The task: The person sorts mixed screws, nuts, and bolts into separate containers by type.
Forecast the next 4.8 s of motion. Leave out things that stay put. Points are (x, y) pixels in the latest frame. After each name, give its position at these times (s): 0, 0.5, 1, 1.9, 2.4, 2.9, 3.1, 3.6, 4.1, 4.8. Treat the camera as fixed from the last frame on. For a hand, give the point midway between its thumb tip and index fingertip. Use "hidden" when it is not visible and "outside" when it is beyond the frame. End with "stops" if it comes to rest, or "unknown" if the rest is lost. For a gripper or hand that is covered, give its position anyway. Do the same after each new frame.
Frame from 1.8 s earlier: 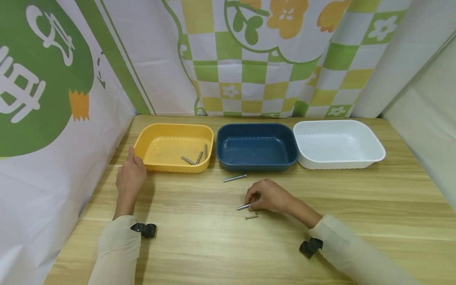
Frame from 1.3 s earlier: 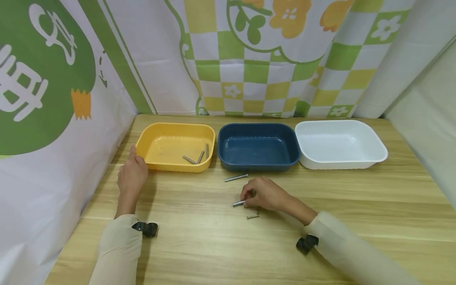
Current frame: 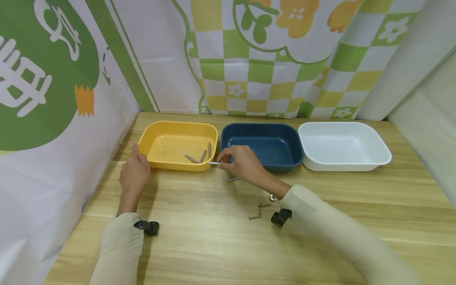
long silver bolt: (217, 163) (212, 157) (202, 152) (192, 158) stops
right hand: (222, 165) (217, 158) (206, 153) (203, 155) (214, 159) (225, 173) (230, 177) (242, 179) stops

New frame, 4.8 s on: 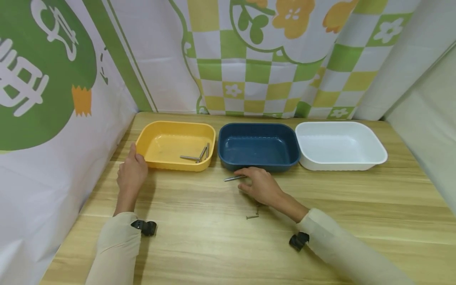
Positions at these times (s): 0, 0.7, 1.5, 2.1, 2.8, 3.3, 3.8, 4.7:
long silver bolt: (235, 178) (234, 189) (232, 189) (223, 183) (203, 162) (191, 158) (193, 161) (193, 161)
right hand: (239, 179) (239, 185) (236, 189) (228, 183) (208, 164) (195, 159) (203, 152) (244, 158)

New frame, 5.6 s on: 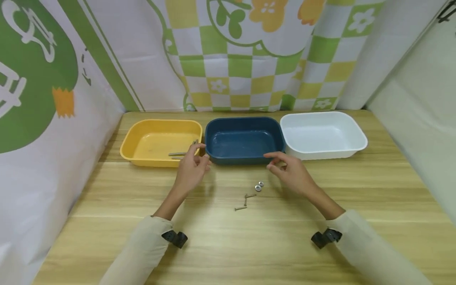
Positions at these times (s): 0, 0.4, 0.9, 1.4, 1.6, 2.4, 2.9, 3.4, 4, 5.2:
small brass screw: (251, 196) (251, 196) (251, 196) (251, 196) (251, 196) (251, 195) (251, 195) (251, 188) (253, 160) hidden
left hand: (210, 150) (214, 145) stops
right hand: (268, 161) (272, 172) (267, 184) (262, 189) (257, 191) (253, 195) (252, 196) (254, 188) (255, 160) (258, 152)

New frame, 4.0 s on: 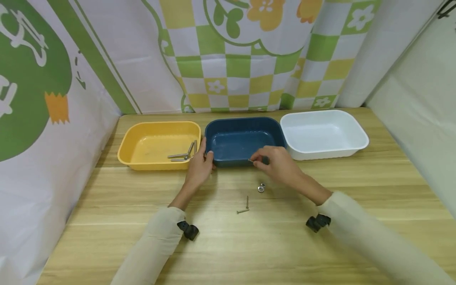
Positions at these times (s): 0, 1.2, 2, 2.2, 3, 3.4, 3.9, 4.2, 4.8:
small brass screw: (247, 203) (247, 203) (247, 203) (247, 203) (247, 203) (247, 203) (246, 200) (244, 199) (244, 192)
right hand: (255, 162) (258, 153) (269, 163) (270, 168) (261, 194) (256, 197) (249, 200) (251, 200) (251, 192)

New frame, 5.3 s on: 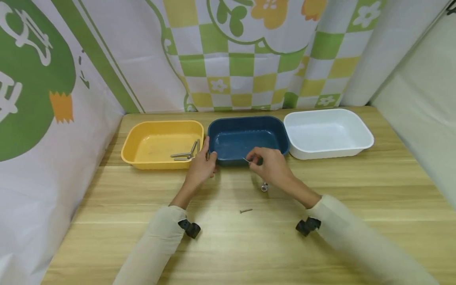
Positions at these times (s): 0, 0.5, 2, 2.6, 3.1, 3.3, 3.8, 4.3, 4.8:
small brass screw: (247, 160) (247, 150) (258, 146) stops
right hand: (252, 162) (251, 152) (257, 157) (255, 187) (249, 199) (247, 203) (246, 211) stops

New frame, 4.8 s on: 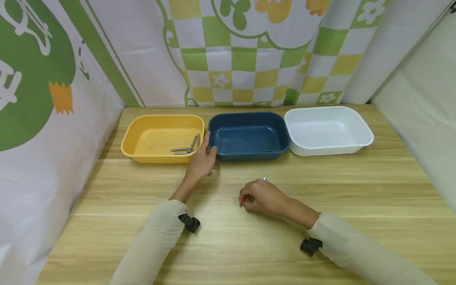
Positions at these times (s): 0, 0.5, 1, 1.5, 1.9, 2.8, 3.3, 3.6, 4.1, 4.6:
small brass screw: (242, 204) (241, 202) (241, 193) (243, 185) (248, 166) (256, 146) hidden hidden hidden hidden
left hand: (215, 137) (216, 137) (216, 138) (216, 138) (215, 138) (216, 138) (216, 137) (217, 138) (229, 146) (242, 163)
right hand: (246, 203) (245, 200) (245, 191) (247, 183) (251, 166) (257, 145) (258, 142) (261, 143) (280, 135) (312, 130)

